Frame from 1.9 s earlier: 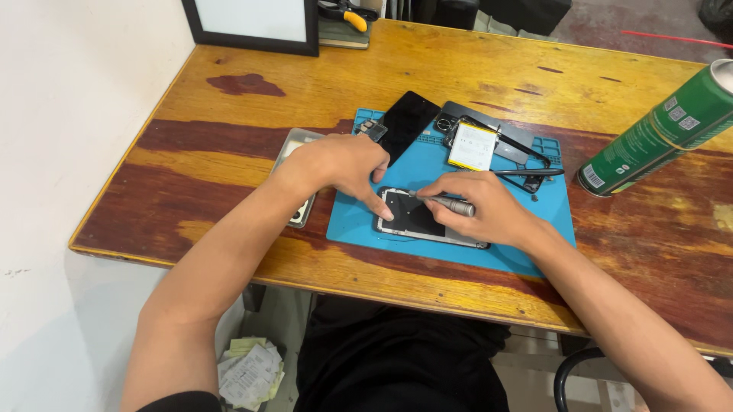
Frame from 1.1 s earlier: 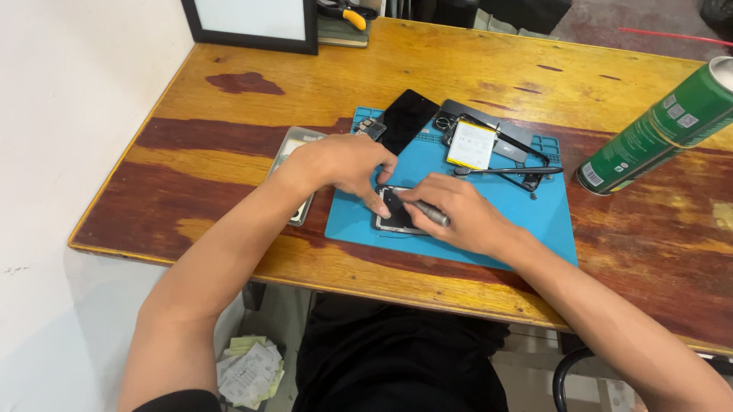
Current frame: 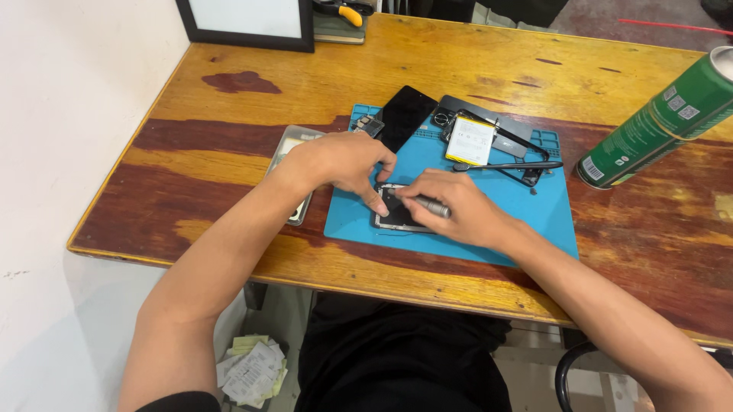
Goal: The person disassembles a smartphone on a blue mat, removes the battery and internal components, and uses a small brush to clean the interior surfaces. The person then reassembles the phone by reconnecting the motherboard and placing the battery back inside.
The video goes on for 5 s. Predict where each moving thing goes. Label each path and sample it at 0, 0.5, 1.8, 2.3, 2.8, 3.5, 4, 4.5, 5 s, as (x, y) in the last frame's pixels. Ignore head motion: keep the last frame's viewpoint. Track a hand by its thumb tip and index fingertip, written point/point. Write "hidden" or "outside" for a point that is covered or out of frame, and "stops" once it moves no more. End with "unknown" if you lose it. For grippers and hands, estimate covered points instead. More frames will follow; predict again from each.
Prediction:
left hand: (379, 218)/(372, 182) (368, 199)/(377, 182) (381, 186)/(374, 179) stops
right hand: (408, 209)/(397, 194) (412, 203)/(403, 190) (413, 205)/(400, 197) (413, 202)/(405, 200) (412, 208)/(402, 205) (410, 210)/(404, 208) (410, 202)/(401, 204) (412, 195)/(395, 181) (408, 206)/(395, 201)

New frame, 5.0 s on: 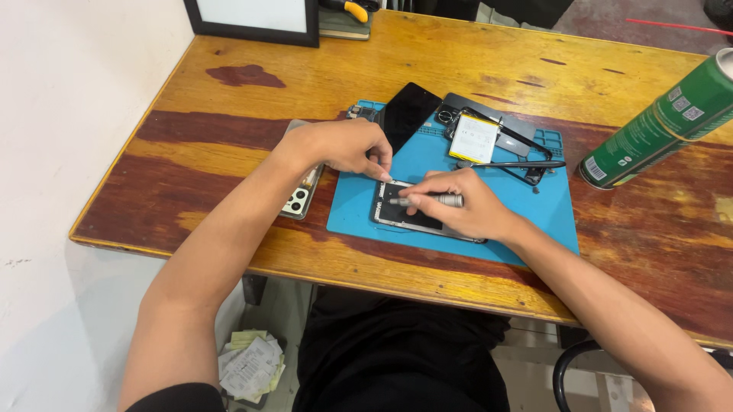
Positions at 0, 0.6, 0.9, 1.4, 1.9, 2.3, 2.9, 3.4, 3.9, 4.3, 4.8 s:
smartphone chassis frame: (426, 213) (423, 218) (431, 212) (445, 211) (444, 207) (448, 205) (450, 206) (445, 209) (442, 210) (440, 210) (441, 175)
silver pen-shaped precision tool: (431, 200) (425, 207) (442, 197) (470, 219) (468, 225) (465, 226) (460, 227) (487, 225) (453, 234) (447, 234) (497, 233)
left hand: (385, 182)/(380, 175) (387, 181)/(378, 176) (403, 164)/(396, 161) (452, 149)/(443, 162) (445, 124)/(416, 172) (432, 116)/(409, 168) (429, 112)/(408, 169) (417, 106)/(408, 169) (408, 102)/(410, 167) (422, 107)/(421, 176) (389, 67)/(400, 137)
right hand: (412, 202)/(399, 197) (405, 216)/(392, 201) (421, 198)/(404, 175) (436, 205)/(432, 191) (425, 206)/(436, 210) (422, 208)/(432, 210) (415, 209)/(429, 210) (442, 196)/(441, 190) (426, 201)/(396, 203) (420, 206)/(397, 207) (466, 179)/(462, 173)

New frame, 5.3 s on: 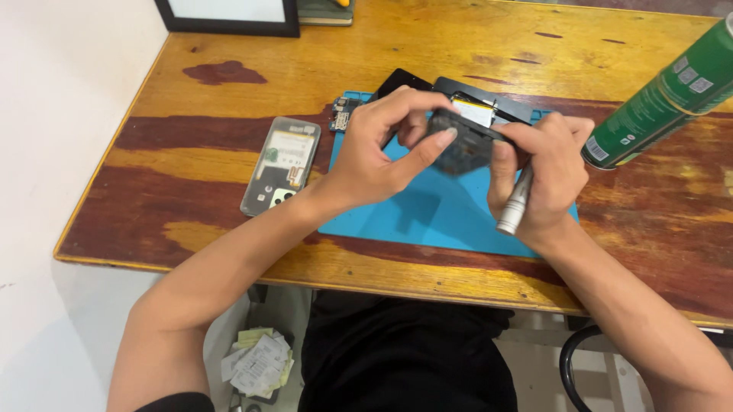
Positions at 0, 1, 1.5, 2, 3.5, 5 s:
smartphone chassis frame: (463, 142) (444, 173) (444, 173) (441, 172) (434, 124) (447, 108)
silver pen-shaped precision tool: (519, 197) (511, 198) (506, 203) (509, 198) (511, 161) (491, 157)
phone motherboard: (344, 114) (344, 114) (344, 114) (344, 114) hidden (362, 72)
left hand: (448, 142)/(449, 113) (457, 159)/(449, 137) (456, 161)/(449, 137) (455, 159)/(448, 134) (419, 98)/(407, 78) (370, 65)/(355, 45)
right hand: (494, 133)/(502, 130) (463, 154)/(483, 150) (459, 160)/(491, 146) (464, 151)/(484, 147) (473, 124)/(477, 93) (458, 164)/(492, 95)

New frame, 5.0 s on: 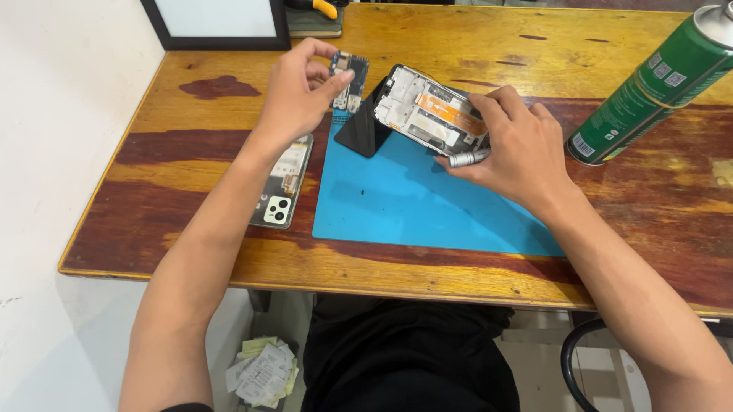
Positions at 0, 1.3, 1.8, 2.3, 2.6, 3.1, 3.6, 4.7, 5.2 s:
phone motherboard: (348, 81) (384, 98) (376, 83) (371, 95) (379, 97) (383, 100) (380, 96) (387, 107) (395, 107)
left hand: (355, 74)/(340, 56) (390, 95)/(377, 64) (372, 65)/(361, 51) (369, 69)/(364, 61) (383, 86)/(370, 66) (382, 88)/(373, 68) (376, 81)/(368, 63) (386, 95)/(380, 73) (393, 108)/(387, 74)

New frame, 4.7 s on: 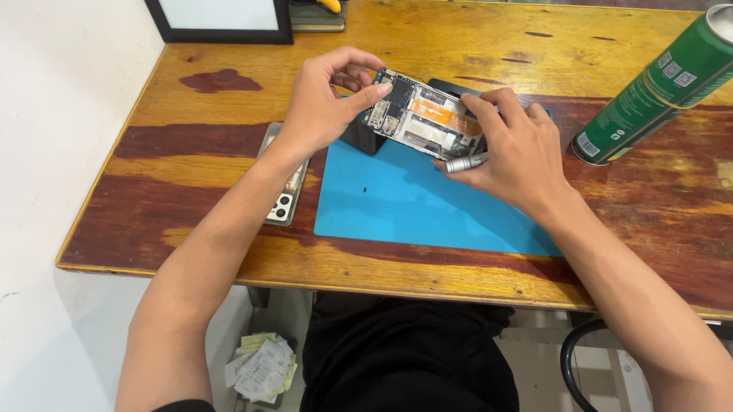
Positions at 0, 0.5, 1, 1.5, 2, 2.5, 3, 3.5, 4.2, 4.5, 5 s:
phone motherboard: (389, 103) (397, 104) (372, 58) (366, 51) (383, 53) (400, 84) (398, 85) (400, 96) (393, 92) (393, 96) (394, 101)
left hand: (388, 91)/(382, 69) (396, 104)/(390, 69) (363, 55)/(361, 32) (355, 47)/(353, 28) (373, 68)/(362, 49) (381, 102)/(384, 100) (378, 99)/(385, 91) (396, 104)/(385, 76) (381, 91)/(383, 76) stops

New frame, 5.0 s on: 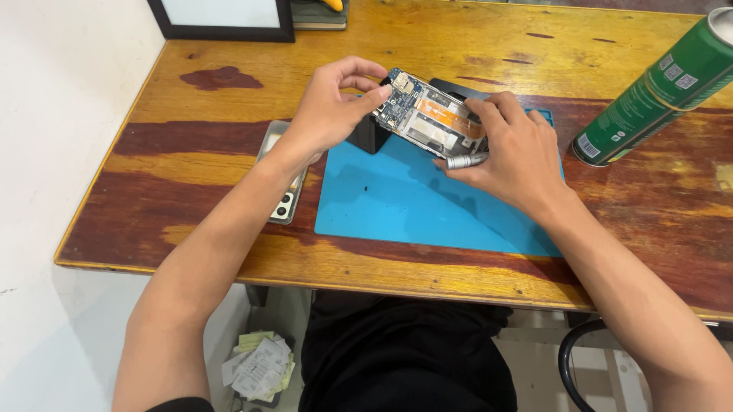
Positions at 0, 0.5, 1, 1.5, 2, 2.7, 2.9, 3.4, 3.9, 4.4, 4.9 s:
smartphone chassis frame: (429, 117) (428, 117) (426, 120) (426, 121) (422, 131) (415, 135) (406, 150) (421, 185) (428, 176) (431, 199) (430, 197)
silver pen-shaped precision tool: (474, 160) (474, 161) (471, 163) (472, 163) (469, 167) (466, 173) (470, 171) (474, 149) stops
phone motherboard: (396, 101) (396, 101) (391, 109) (393, 112) (388, 120) (387, 118) (385, 118) (400, 146) (402, 156) (399, 198) (399, 197)
left hand: (388, 92)/(386, 73) (389, 99)/(386, 75) (388, 98)/(381, 89) (385, 108)/(368, 78) (385, 114)/(374, 94) (387, 99)/(385, 111) (387, 101)/(386, 109) (407, 130)/(409, 134) (406, 136)/(406, 143) (376, 180)/(375, 147) (355, 196)/(356, 172)
right hand: (443, 168)/(470, 102) (444, 170)/(470, 102) (444, 171)/(465, 105) (448, 171)/(466, 105) (445, 174)/(458, 114) (423, 183)/(451, 129) (418, 188)/(443, 133) (462, 152)/(480, 144) (423, 206)/(437, 151) (435, 231)/(425, 171) (410, 231)/(413, 178)

